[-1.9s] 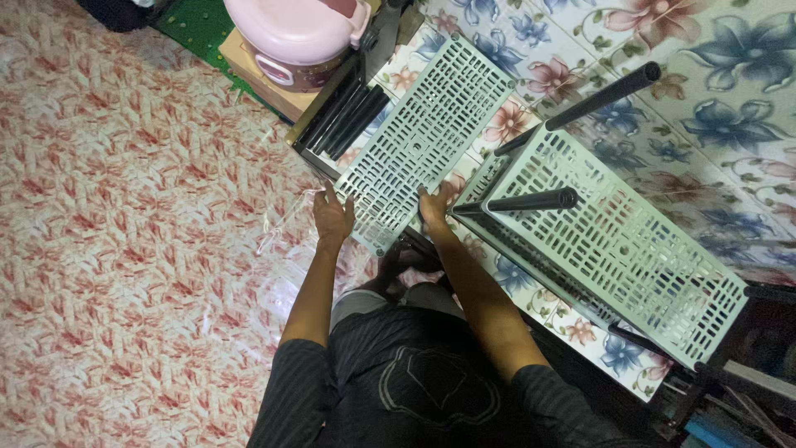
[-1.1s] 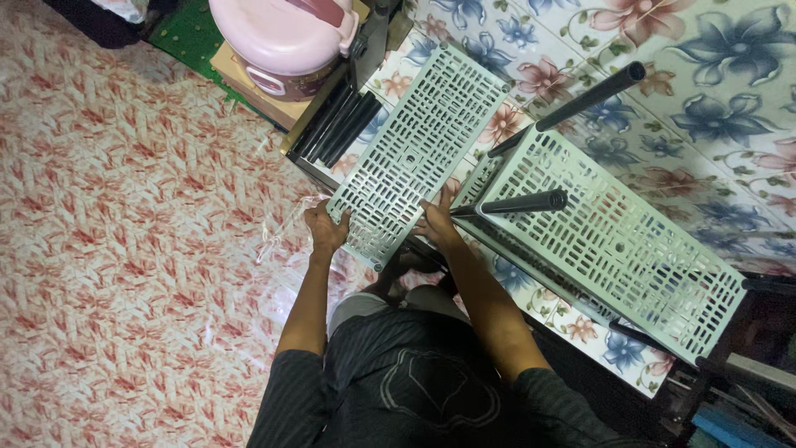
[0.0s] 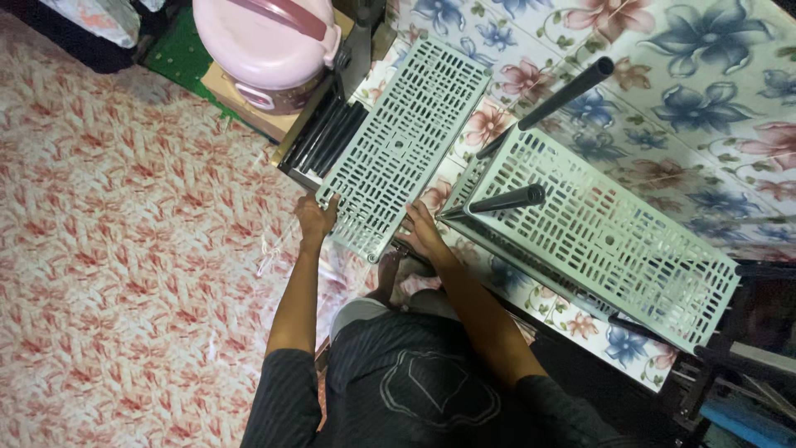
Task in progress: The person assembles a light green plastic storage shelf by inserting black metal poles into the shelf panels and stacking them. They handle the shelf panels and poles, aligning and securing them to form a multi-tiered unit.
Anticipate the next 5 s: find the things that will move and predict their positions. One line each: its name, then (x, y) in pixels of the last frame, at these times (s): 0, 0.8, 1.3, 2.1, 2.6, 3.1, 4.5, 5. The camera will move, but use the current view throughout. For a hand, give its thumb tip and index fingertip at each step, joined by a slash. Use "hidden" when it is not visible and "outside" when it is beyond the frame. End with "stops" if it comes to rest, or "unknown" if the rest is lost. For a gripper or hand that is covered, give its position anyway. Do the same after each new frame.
light green slotted shelf panel: (399, 144) (392, 115) (454, 65) (694, 145) (761, 174) (762, 192) (754, 211) (753, 210)
left hand: (339, 194)/(322, 194) (295, 191)/(261, 179) (281, 183)/(287, 158) (578, 221)/(648, 155) (639, 183)/(696, 176) (644, 200)/(704, 196) (626, 202)/(689, 196) (610, 238)/(666, 177)
right hand: (407, 203)/(403, 198) (395, 191)/(397, 175) (462, 172)/(450, 152) (734, 234)/(736, 197) (737, 261)/(709, 250) outside (771, 302)/(793, 263) (724, 330)/outside

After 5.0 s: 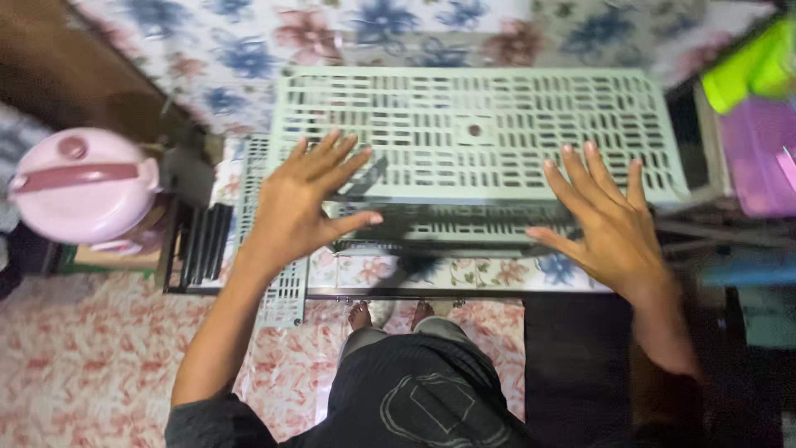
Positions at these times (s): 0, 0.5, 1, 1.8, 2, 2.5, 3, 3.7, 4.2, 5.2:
light green slotted shelf panel: (474, 129) (471, 129) (470, 118) (473, 117) (475, 124) (479, 135) (479, 135) (474, 145) (476, 149) (464, 154)
left hand: (374, 219)/(366, 155) (275, 68)/(284, 71) (277, 63)/(285, 87) (279, 62)/(286, 83) (291, 66)/(284, 71) (379, 59)/(371, 60) (534, 84)/(515, 76) (686, 69)/(649, 70) (684, 84)/(641, 74) (663, 89)/(645, 72)
right hand: (528, 230)/(545, 158) (298, 59)/(291, 38) (300, 62)/(300, 61) (299, 60)/(306, 61) (320, 66)/(324, 61) (441, 73)/(441, 46) (575, 84)/(584, 51) (701, 95)/(677, 116) (685, 96)/(665, 118) (674, 102)/(664, 109)

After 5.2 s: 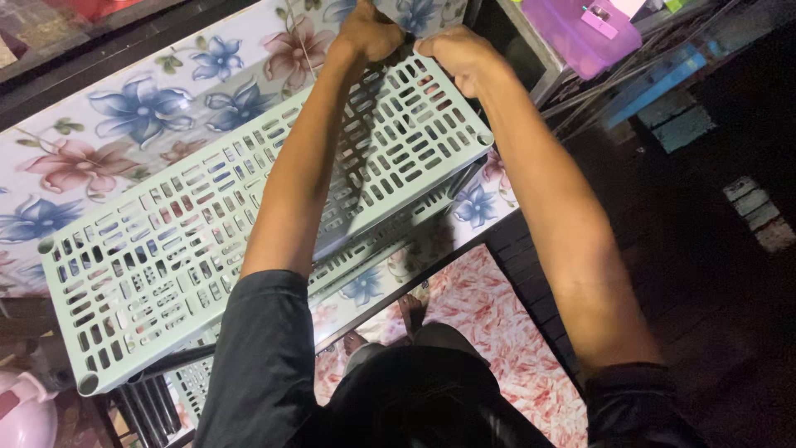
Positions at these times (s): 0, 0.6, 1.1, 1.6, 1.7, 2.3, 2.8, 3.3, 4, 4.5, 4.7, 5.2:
light green slotted shelf panel: (269, 205) (267, 203) (265, 204) (265, 204) (264, 203) (262, 187) (262, 187) (262, 187) (238, 197) (238, 199) (240, 201) (245, 205)
left hand: (406, 33)/(384, 23) (405, 35)/(393, 34) (387, 81)/(383, 54) (389, 75)/(392, 45) (391, 67)/(393, 39) (383, 109)/(373, 64) (162, 210)/(131, 172) (42, 336)/(8, 301) (103, 427)/outside (102, 413)/(47, 422) (101, 418)/(51, 426) (101, 421)/(64, 425)
right hand: (416, 44)/(413, 54) (420, 48)/(416, 44) (403, 73)/(406, 36) (405, 74)/(406, 34) (405, 75)/(406, 35) (388, 101)/(388, 57) (167, 204)/(147, 158) (52, 355)/(20, 313) (95, 414)/(1, 418) (117, 392)/(3, 433) (128, 386)/(11, 432) (135, 393)/(15, 440)

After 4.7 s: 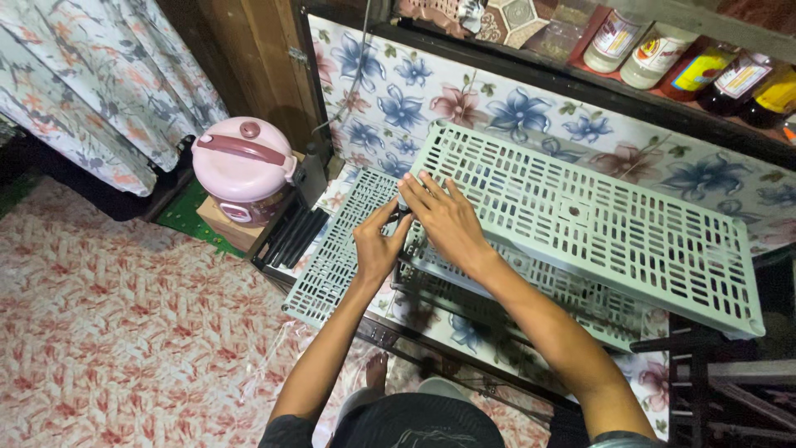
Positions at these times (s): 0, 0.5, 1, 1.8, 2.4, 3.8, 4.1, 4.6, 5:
left hand: (411, 218)/(398, 197) (408, 220)/(396, 202) (405, 222)/(387, 186) (402, 220)/(395, 191) (415, 225)/(415, 197) (658, 317)/(676, 278) (716, 346)/(748, 312) (745, 356)/outside (756, 368)/outside
right hand: (435, 221)/(404, 182) (434, 227)/(402, 186) (429, 223)/(401, 192) (427, 225)/(403, 198) (423, 234)/(424, 195) (654, 323)/(695, 286) (720, 363)/(770, 325) (772, 386)/outside (766, 390)/outside

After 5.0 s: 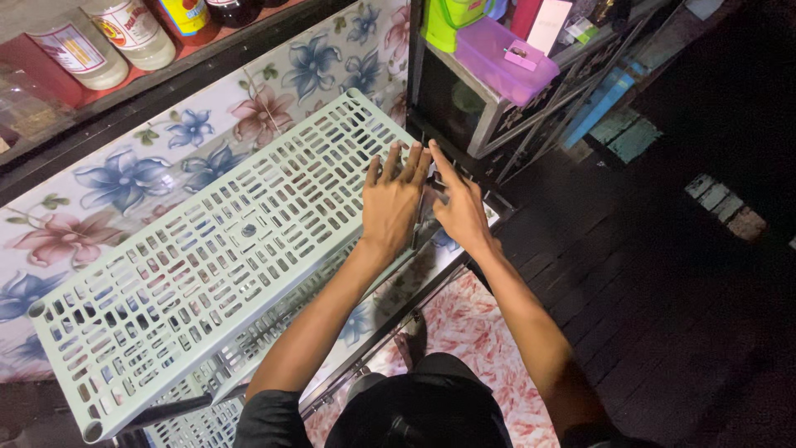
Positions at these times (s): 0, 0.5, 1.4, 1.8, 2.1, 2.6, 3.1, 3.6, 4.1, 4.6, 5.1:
light green slotted shelf panel: (247, 230) (255, 232) (256, 230) (255, 233) (255, 234) (245, 249) stops
left hand: (421, 191)/(425, 147) (426, 192)/(432, 153) (424, 194)/(421, 155) (421, 198)/(417, 156) (421, 203)/(414, 155) (407, 209)/(404, 161) (351, 250)/(326, 206) (240, 294)/(216, 256) (221, 316)/(186, 286) (128, 435)/(69, 420) outside
right hand: (437, 197)/(435, 140) (439, 195)/(437, 147) (437, 197)/(436, 149) (440, 201)/(428, 157) (438, 202)/(427, 159) (425, 207)/(419, 162) (369, 221)/(369, 184) (337, 228)/(336, 192) (252, 293)/(241, 254) (134, 431)/(106, 393) outside

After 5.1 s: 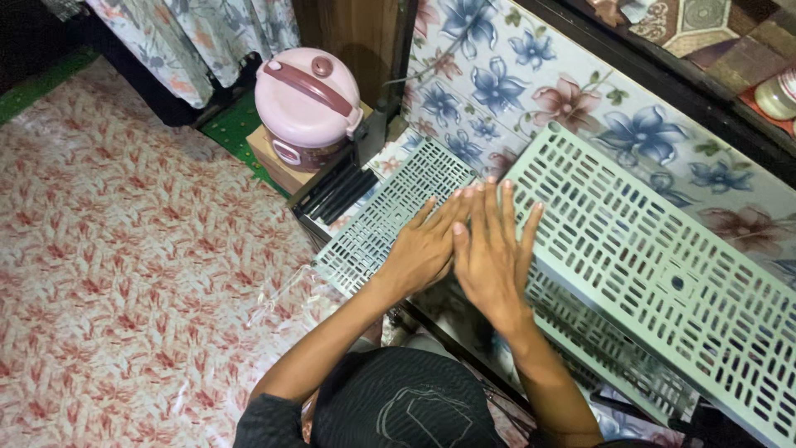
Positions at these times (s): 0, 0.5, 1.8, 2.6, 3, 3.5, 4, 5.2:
black metal pole: hidden (369, 184) (369, 184) (389, 201) (410, 161) (580, 106) (751, 131) outside
left hand: (454, 242)/(465, 198) (372, 270)/(366, 244) (368, 211)/(351, 196) (376, 226)/(366, 218) (410, 202)/(410, 201) (564, 138)/(579, 115) (687, 186)/(695, 168) outside
right hand: (460, 224)/(476, 189) (366, 257)/(366, 238) (390, 157)/(395, 151) (396, 165)/(404, 150) (397, 153)/(406, 139) (568, 124)/(585, 120) (725, 152)/(759, 133) outside

